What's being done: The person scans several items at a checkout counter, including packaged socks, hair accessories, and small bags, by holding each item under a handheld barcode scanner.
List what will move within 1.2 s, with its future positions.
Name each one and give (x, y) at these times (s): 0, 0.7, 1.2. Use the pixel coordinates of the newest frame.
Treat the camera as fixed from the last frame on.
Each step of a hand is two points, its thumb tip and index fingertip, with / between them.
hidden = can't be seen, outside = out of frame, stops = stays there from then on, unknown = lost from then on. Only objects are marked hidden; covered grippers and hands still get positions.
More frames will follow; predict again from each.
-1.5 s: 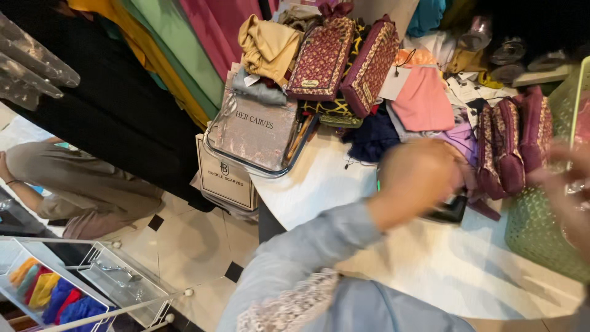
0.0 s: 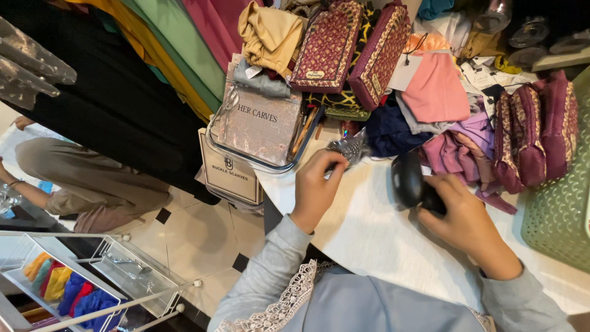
black handheld barcode scanner: (414, 184) (474, 170) (468, 170)
dark polka-dot item in clear packet: (348, 148) (427, 165) (393, 165)
left hand: (342, 163)/(345, 161) (438, 224)/(432, 195) (398, 173)/(384, 141)
right hand: (422, 212)/(424, 180) (437, 186)/(451, 167) (435, 187)/(447, 175)

